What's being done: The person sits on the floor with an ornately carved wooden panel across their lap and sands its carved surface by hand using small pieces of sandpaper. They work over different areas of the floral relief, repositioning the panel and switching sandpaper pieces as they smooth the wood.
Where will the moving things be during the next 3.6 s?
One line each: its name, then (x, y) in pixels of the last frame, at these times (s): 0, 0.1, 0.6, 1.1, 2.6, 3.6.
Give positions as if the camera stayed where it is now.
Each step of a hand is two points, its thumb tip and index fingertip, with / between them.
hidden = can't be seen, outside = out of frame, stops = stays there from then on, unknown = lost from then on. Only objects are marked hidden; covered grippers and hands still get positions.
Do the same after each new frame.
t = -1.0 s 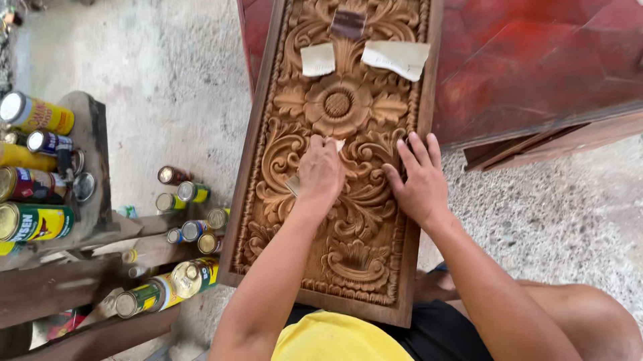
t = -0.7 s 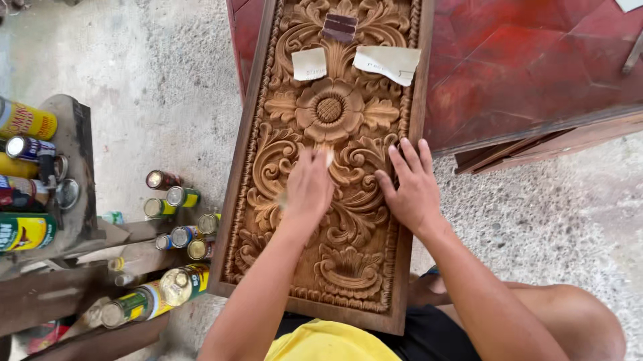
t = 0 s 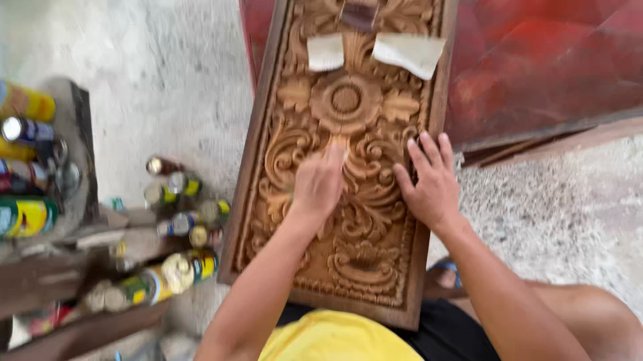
carved wooden panel: (340, 140) (340, 142) (339, 142) (337, 143) (336, 151) (355, 133)
small folded sandpaper piece: (344, 153) (342, 164) (343, 156) (320, 189) (348, 210) (363, 192)
left hand: (330, 165)/(332, 159) (335, 161)/(335, 150) (333, 161)/(336, 156) (312, 185)/(319, 175) (266, 222)/(242, 202) (297, 242)/(277, 228)
right hand: (396, 168)/(411, 142) (397, 170)/(411, 143) (397, 169)/(411, 141) (397, 170)/(412, 143) (350, 223)/(352, 214) (379, 202)/(372, 183)

